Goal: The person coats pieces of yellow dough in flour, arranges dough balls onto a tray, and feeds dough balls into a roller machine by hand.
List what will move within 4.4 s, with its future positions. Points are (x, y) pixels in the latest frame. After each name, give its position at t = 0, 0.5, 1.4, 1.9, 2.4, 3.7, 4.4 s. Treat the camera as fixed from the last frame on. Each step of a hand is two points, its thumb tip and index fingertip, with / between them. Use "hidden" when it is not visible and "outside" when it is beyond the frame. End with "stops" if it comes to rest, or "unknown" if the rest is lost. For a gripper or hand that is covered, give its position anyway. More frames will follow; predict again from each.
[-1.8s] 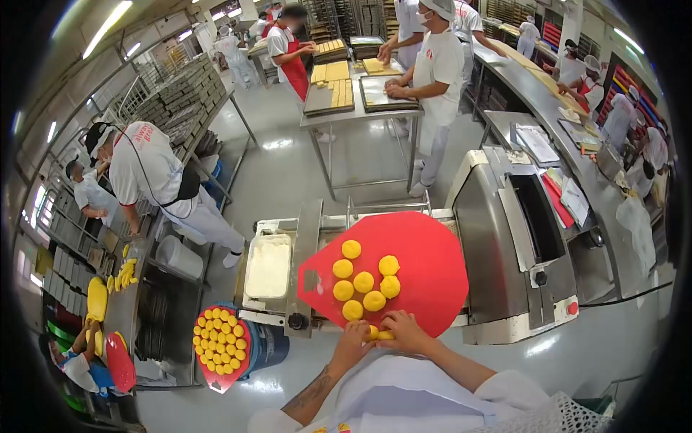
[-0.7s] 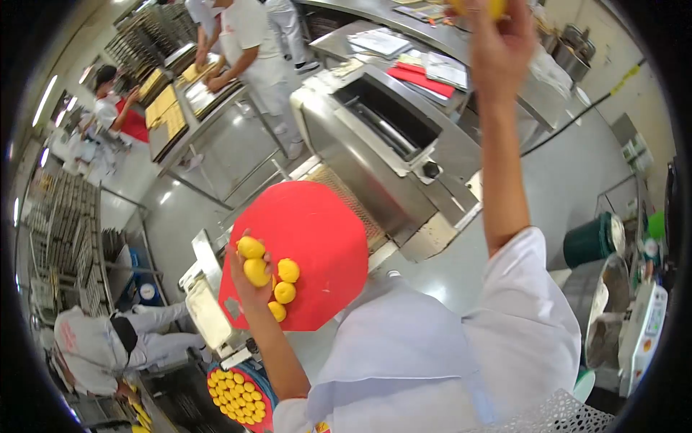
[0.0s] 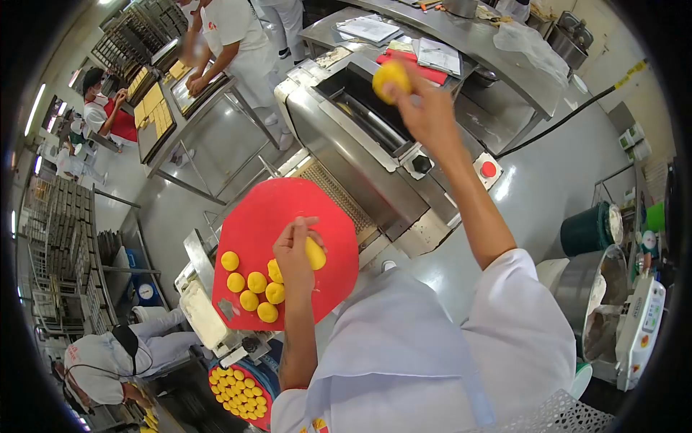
yellow dough ball: (314, 254) (384, 45) hidden hidden hidden hidden hidden
yellow dough ball: (276, 292) (267, 296) (253, 301) (270, 307) (378, 14) hidden hidden
yellow dough ball: (229, 261) (229, 261) (229, 261) (238, 253) (206, 254) (364, 54) hidden
left hand: (311, 228)/(306, 211) (284, 237)/(264, 215) (217, 285)/(217, 284) (242, 257)/(228, 250) (211, 256)/(202, 252) (257, 281)/(255, 272) (248, 294)/(231, 290)
right hand: (392, 95)/(402, 70) (366, 58)/(384, 31) (261, 302)/(260, 279) (272, 313)/(278, 296) (377, 35)/(397, 9) (386, 54)/(387, 35) (265, 297)/(259, 276)

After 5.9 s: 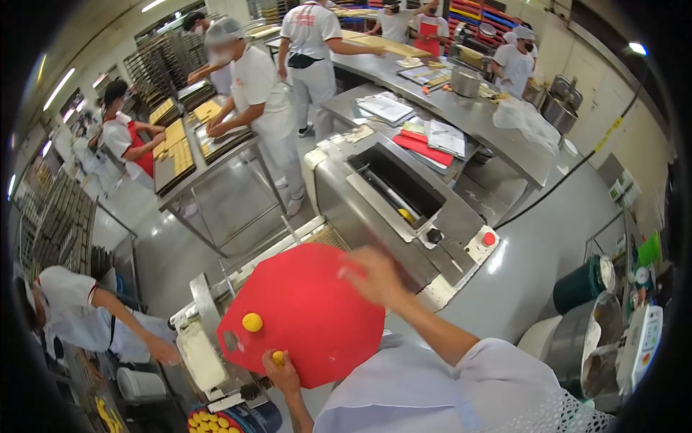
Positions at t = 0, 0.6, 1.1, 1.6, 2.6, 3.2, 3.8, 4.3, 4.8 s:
yellow dough ball: (279, 357) (480, 163) (393, 183) hidden hidden hidden hidden hidden hidden
yellow dough ball: (252, 322) (257, 321) (371, 239) (397, 207) hidden hidden hidden hidden hidden
bunch of yellow dough rolls: hidden hidden hidden hidden (174, 395) (184, 369) (189, 370) (153, 368) (167, 351)
left hand: (283, 354)/(273, 352) (266, 321)/(250, 312) (374, 279)/(352, 244) (304, 352)/(284, 338) (190, 420)/(192, 418) (195, 374)/(198, 383) (190, 369)/(198, 372) (161, 376)/(160, 368) (173, 360)/(169, 353)
right hand: (345, 276)/(342, 258) (473, 159)/(485, 136) (376, 250)/(373, 220) (484, 256)/(472, 254) (209, 424)/(206, 417) (172, 372)/(189, 368) (193, 370)/(205, 369) (164, 375)/(172, 367) (182, 361)/(181, 345)

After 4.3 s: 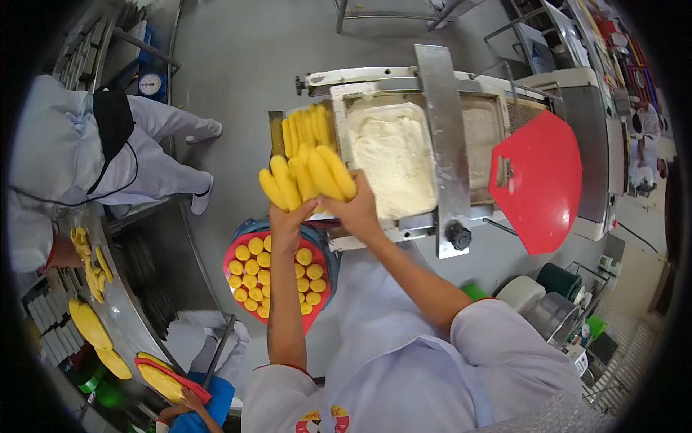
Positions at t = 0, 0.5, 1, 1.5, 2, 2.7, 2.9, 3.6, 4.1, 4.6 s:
bunch of yellow dough rolls: (307, 178) (399, 145) (393, 144) (375, 154) (374, 151) (360, 157) (360, 152) (359, 147) (332, 242) (133, 302)
left hand: (318, 197)/(304, 176) (415, 175)/(392, 155) (403, 182)/(405, 170) (391, 186)/(387, 181) (394, 183)/(382, 178) (385, 190)/(380, 187) (385, 178)/(376, 172) (370, 197)/(361, 178) (312, 350)/(299, 338) (154, 418)/(149, 405)
right hand: (322, 195)/(342, 177) (438, 183)/(449, 153) (440, 180)/(436, 154) (421, 189)/(411, 174) (421, 181)/(415, 170) (417, 191)/(410, 185) (410, 180)/(403, 176) (425, 175)/(410, 156) (384, 261)/(373, 241) (113, 387)/(111, 363)

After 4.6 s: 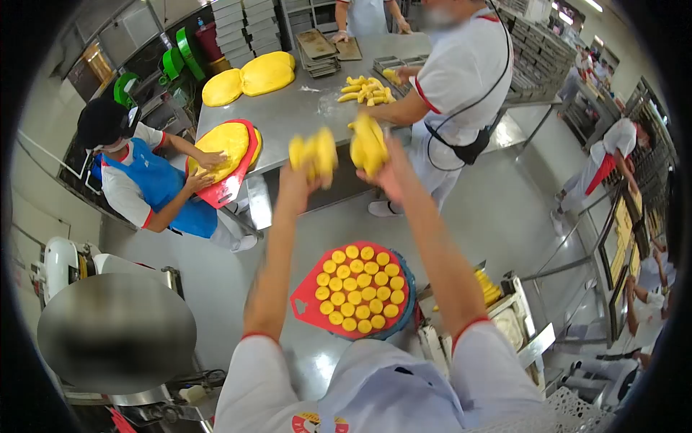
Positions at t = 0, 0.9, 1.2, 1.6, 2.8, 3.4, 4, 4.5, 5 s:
bunch of yellow dough rolls: (341, 150) (316, 120) stops
bunch of yellow dough rolls: hidden (486, 285) (486, 289) (485, 289) (494, 347) (503, 351) (526, 348) (511, 339) (515, 338)
left hand: (310, 154)/(307, 151) (491, 297)/(486, 278) (485, 297)/(489, 280) (479, 289)/(478, 289) (505, 351)/(509, 331) (520, 342)/(518, 327) (518, 340)/(525, 332) (512, 333)/(510, 331) (511, 340)/(509, 338)
right hand: (389, 137)/(379, 136) (463, 344)/(461, 340) (464, 368)/(463, 364) (487, 338)/(485, 333) (496, 356)/(494, 350) (488, 379)/(497, 374) (526, 375)/(542, 372) (512, 355)/(518, 346) (510, 353)/(521, 342)

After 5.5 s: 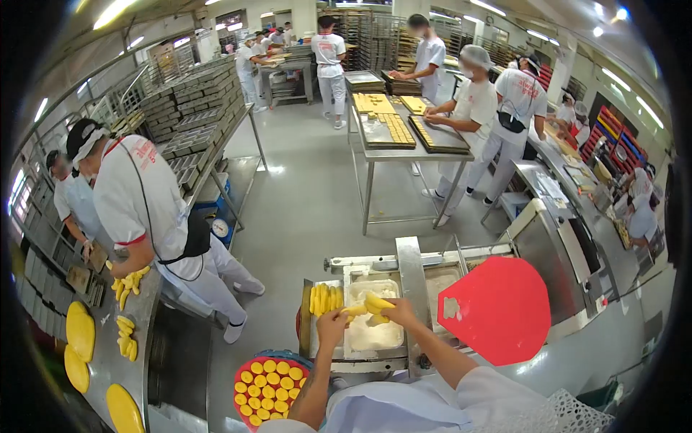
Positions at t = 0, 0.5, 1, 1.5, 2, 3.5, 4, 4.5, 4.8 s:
bunch of yellow dough rolls: (369, 309) (313, 384) (123, 339) (128, 309) hidden hidden hidden hidden hidden
bunch of yellow dough rolls: (325, 300) (325, 300) (325, 300) (325, 300) (325, 300) (325, 303) (355, 307) (375, 327) (371, 318)
left hand: (347, 314)/(346, 311) (274, 404)/(272, 401) (122, 366)/(113, 360) (319, 343)/(313, 336) (338, 339)/(333, 336) (324, 304)/(322, 299) (367, 325)/(350, 313) (371, 328)/(371, 320) (357, 325)/(352, 315)
right hand: (381, 314)/(382, 302) (347, 375)/(342, 366) (138, 336)/(134, 318) (328, 359)/(329, 354) (407, 358)/(405, 354) (374, 375)/(373, 369) (362, 320)/(356, 315) (383, 329)/(385, 318) (399, 318)/(400, 307)

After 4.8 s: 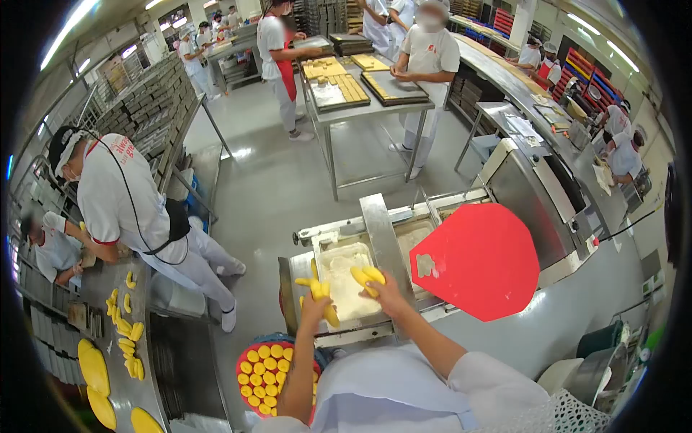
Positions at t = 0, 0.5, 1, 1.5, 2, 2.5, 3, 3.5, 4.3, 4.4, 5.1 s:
bunch of yellow dough rolls: (342, 288) (347, 287) (352, 294) (306, 334) (112, 348) hidden hidden hidden hidden hidden hidden
bunch of yellow dough rolls: (305, 286) (305, 286) (305, 286) (305, 286) (305, 286) (305, 286) (303, 269) (298, 274) (255, 307) (254, 314) (326, 285)
single yellow dough roll: hidden hidden hidden hidden hidden (325, 301) (325, 301) (325, 301) (325, 295) (326, 293) (342, 296)
left hand: (328, 297)/(322, 288) (336, 302)/(328, 283) (352, 303)/(348, 299) (282, 360)/(276, 353) (124, 362)/(124, 354) (310, 314)/(298, 310) (314, 270)/(303, 276) (306, 281)/(295, 276) (262, 317)/(261, 307) (260, 325)/(259, 315) (324, 295)/(325, 287)
right hand: (368, 284)/(368, 272) (361, 296)/(357, 284) (356, 302)/(359, 296) (348, 310)/(345, 302) (148, 332)/(142, 310) (343, 350)/(343, 346) (356, 353)/(354, 349) (308, 314)/(318, 306) (316, 293)/(329, 300) (316, 291)/(327, 297) (331, 306)/(337, 286)

